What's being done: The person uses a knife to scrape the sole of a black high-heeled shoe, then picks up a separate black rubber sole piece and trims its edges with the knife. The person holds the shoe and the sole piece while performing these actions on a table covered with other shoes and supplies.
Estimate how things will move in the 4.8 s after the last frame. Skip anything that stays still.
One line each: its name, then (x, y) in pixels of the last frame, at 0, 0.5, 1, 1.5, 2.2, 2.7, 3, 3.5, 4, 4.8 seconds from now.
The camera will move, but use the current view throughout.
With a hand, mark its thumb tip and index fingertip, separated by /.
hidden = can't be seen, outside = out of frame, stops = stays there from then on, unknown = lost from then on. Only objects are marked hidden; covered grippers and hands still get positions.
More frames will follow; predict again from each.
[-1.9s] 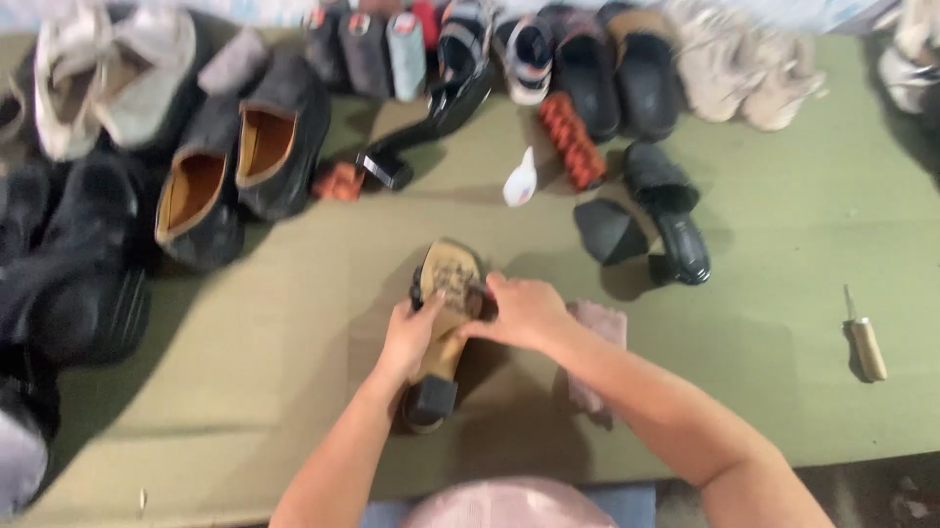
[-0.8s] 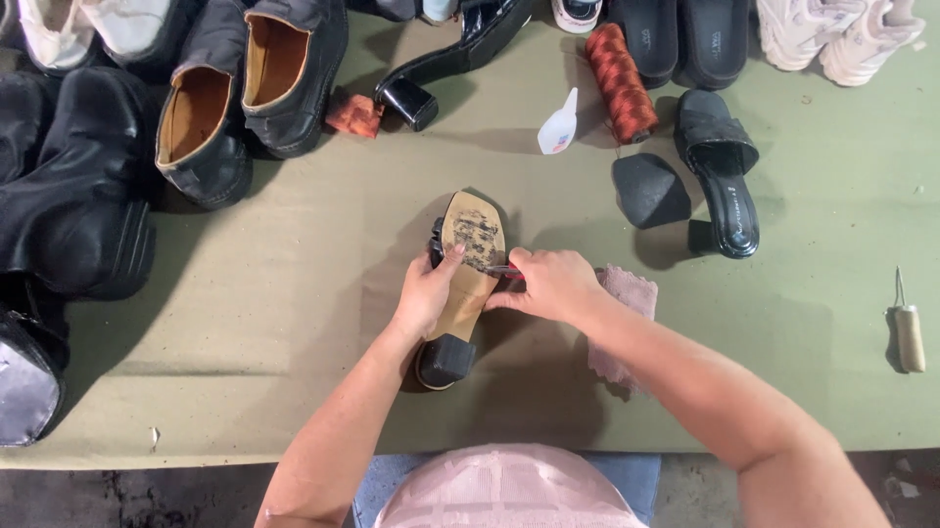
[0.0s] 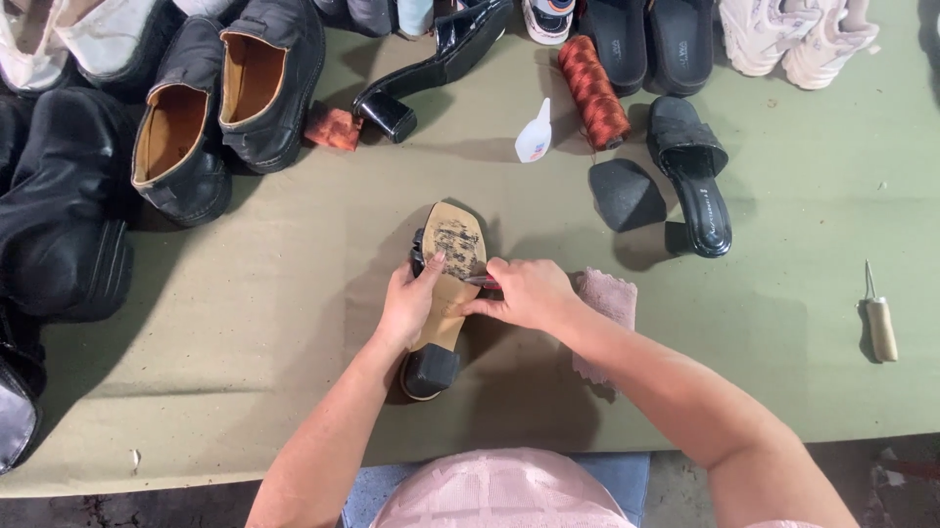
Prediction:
red-handled cutting snips: (486, 283) (489, 261) (481, 274) (482, 277) (494, 250) (479, 279) (483, 239) (480, 247) (489, 259) (518, 238)
left hand: (456, 239)/(448, 269) (479, 256)/(456, 263) (438, 241)/(435, 251) (433, 241)/(436, 251) (431, 238)/(427, 259) (426, 239)/(435, 246) (440, 245)/(447, 254) (437, 248)/(441, 252) (441, 251)/(446, 260) (480, 274)/(447, 258)
right hand: (462, 319)/(503, 282) (464, 284)/(502, 273) (459, 294)/(497, 281) (466, 297)/(500, 283) (469, 291)/(514, 258) (467, 314)/(504, 283) (460, 283)/(505, 248) (459, 293)/(500, 254) (467, 297)/(504, 267) (497, 248)/(504, 248)

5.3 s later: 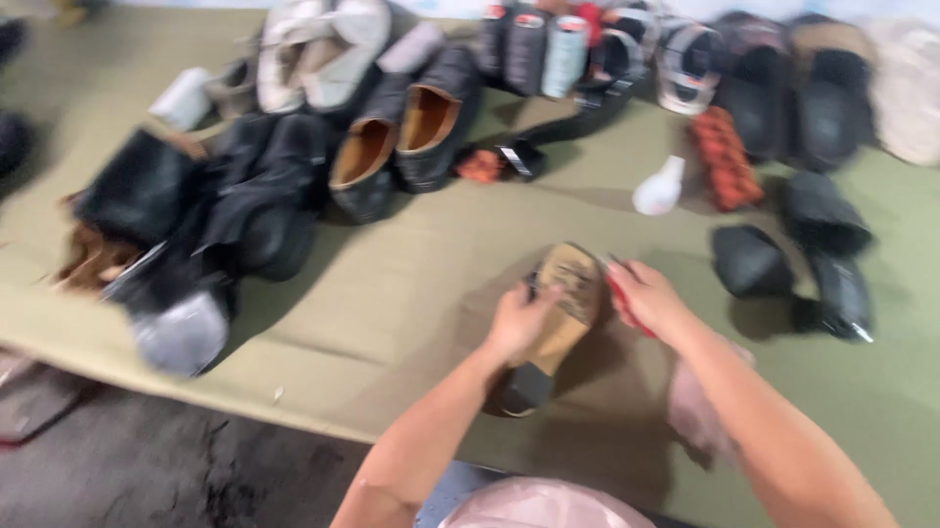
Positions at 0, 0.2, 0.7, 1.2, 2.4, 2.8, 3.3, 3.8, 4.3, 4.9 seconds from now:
red-handled cutting snips: (624, 299) (606, 260) (592, 285) (594, 292) (611, 308) (596, 290) (603, 284) (605, 296) (599, 294) (596, 311)
left hand: (563, 283)/(555, 297) (569, 287)/(556, 303) (563, 286)/(547, 314) (564, 285)/(557, 304) (586, 288)/(555, 306) (580, 283)/(553, 305) (575, 279)/(552, 305) (579, 279)/(553, 304) (575, 282)/(551, 305) (585, 281)/(558, 305)
right hand: (611, 267)/(607, 281) (615, 268)/(616, 264) (603, 295)/(617, 307) (578, 311)/(616, 305) (588, 322)/(623, 320) (600, 303)/(616, 303) (605, 290)/(618, 306) (605, 300)/(619, 320) (602, 302)/(617, 321) (600, 318)/(613, 335)

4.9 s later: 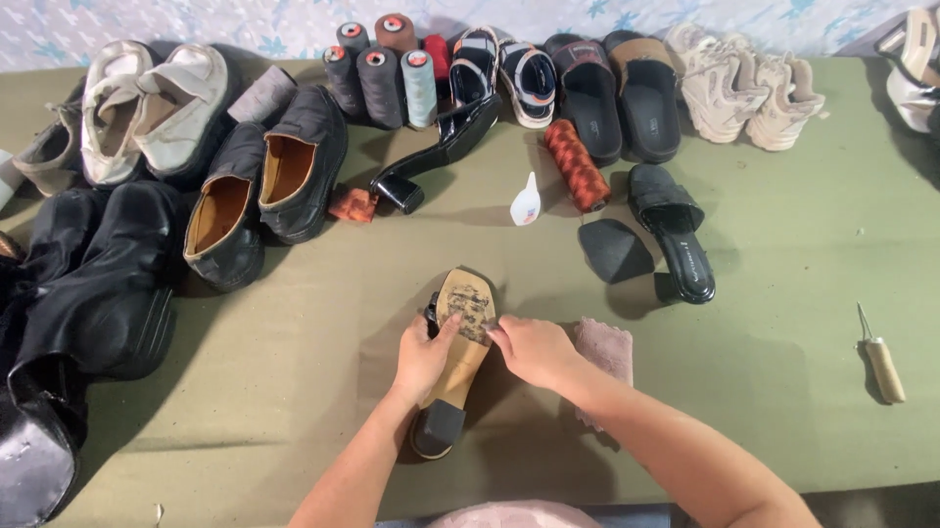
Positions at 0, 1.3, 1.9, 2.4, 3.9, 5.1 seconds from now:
red-handled cutting snips: (491, 327) (495, 327) (494, 315) (496, 338) (494, 315) (539, 331)
left hand: (470, 304)/(451, 332) (477, 306)/(455, 336) (435, 313)/(443, 341) (442, 319)/(442, 346) (448, 319)/(449, 336) (463, 347)/(473, 335)
right hand: (494, 333)/(511, 346) (497, 329)/(520, 338) (496, 317)/(514, 331) (499, 347)/(518, 344) (493, 318)/(508, 333) (529, 315)/(530, 335)

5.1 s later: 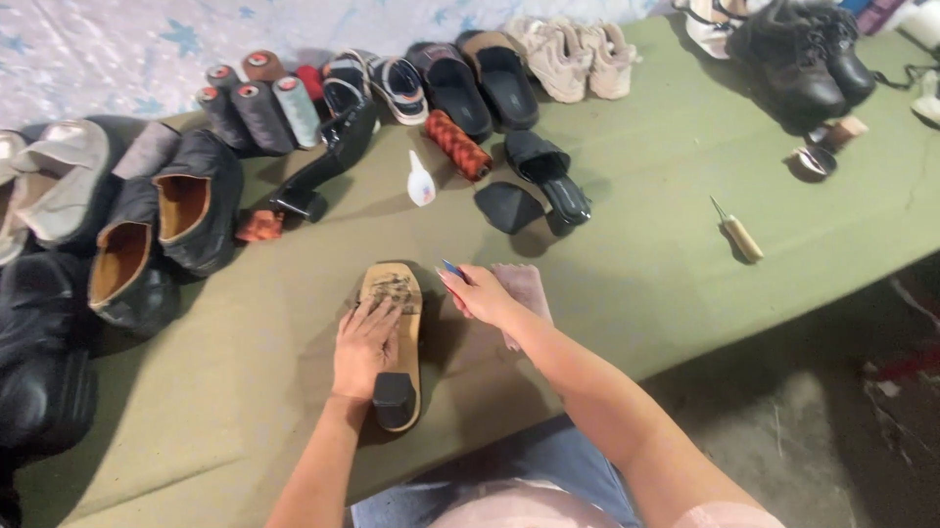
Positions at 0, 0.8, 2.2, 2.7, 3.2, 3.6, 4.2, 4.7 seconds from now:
black heeled sandal with tan sole: (394, 345) (393, 343) (402, 347) (402, 347) (402, 347) (405, 347) (386, 309) (379, 299)
red-handled cutting snips: (457, 287) (454, 288) (445, 292) (448, 295) (442, 284) (445, 285) (435, 281) (421, 310)
right hand: (444, 275)/(451, 294) (444, 280)/(448, 294) (439, 280)/(445, 297) (440, 282)/(446, 299) (439, 282)/(447, 299) (438, 278)/(443, 294) (424, 268)/(427, 278) (404, 299)/(403, 293)

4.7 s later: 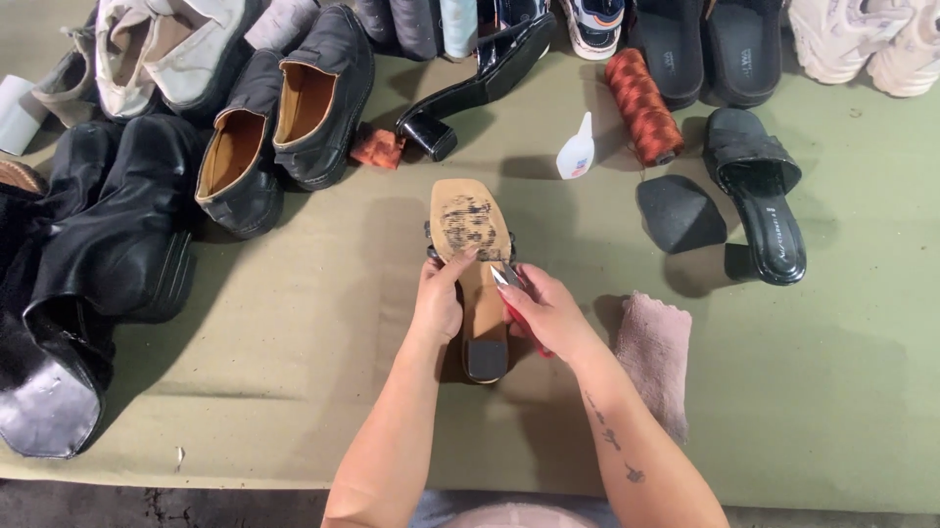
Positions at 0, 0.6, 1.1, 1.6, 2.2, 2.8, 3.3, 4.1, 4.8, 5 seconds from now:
red-handled cutting snips: (519, 305) (522, 303) (527, 309) (528, 313) (539, 292) (528, 312) (526, 314) (517, 304) (527, 305) (527, 304)
left hand: (478, 246)/(471, 233) (477, 247)/(467, 229) (495, 261)/(484, 237) (488, 250)/(483, 235) (482, 247)/(469, 228) (478, 240)/(470, 222) (493, 251)/(481, 229) (486, 249)/(478, 237) (477, 239)/(476, 239) (486, 247)/(478, 238)
right hand: (504, 287)/(503, 275) (507, 285)/(502, 281) (512, 290)/(506, 283) (512, 289)/(503, 286) (531, 262)/(522, 269) (514, 288)/(505, 269) (510, 289)/(503, 265) (507, 282)/(502, 260) (517, 274)/(511, 267) (516, 274)/(509, 260)

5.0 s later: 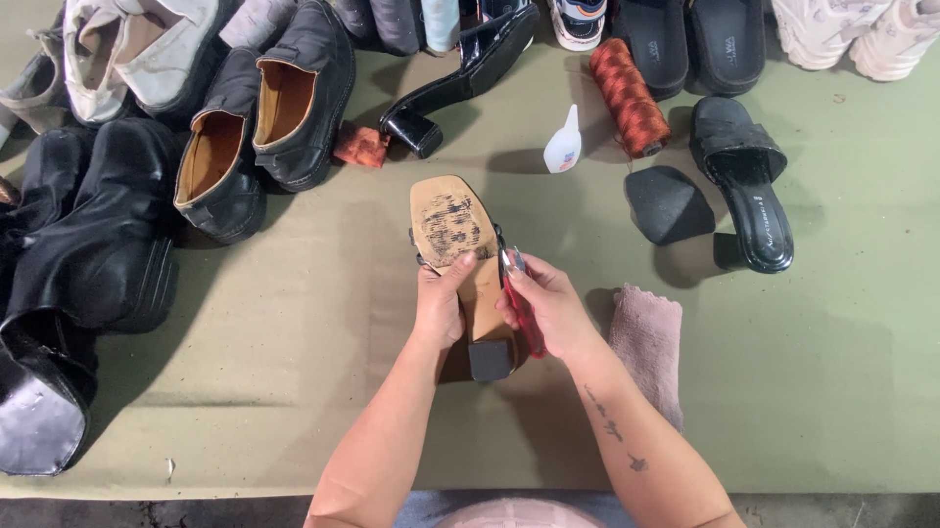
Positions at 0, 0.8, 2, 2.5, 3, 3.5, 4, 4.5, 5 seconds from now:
black heeled sandal with tan sole: (472, 276) (474, 279) (483, 284) (480, 292) (483, 292) (479, 294) (483, 295) stops
red-handled cutting snips: (521, 301) (522, 309) (545, 292) (544, 305) (555, 282) (530, 270) (513, 281) stops
left hand: (479, 245)/(470, 236) (490, 258)/(475, 236) (489, 250)/(480, 238) (506, 265)/(495, 245) (489, 251)/(478, 260) (498, 267)/(485, 281) (486, 256)/(468, 286) (489, 256)/(468, 277) (492, 258)/(468, 276)
right hand: (510, 271)/(502, 257) (507, 284)/(501, 262) (539, 261)/(528, 253) (532, 261)/(524, 268) (551, 259)/(552, 240) (513, 278)/(524, 272) (506, 292)/(522, 304) stops

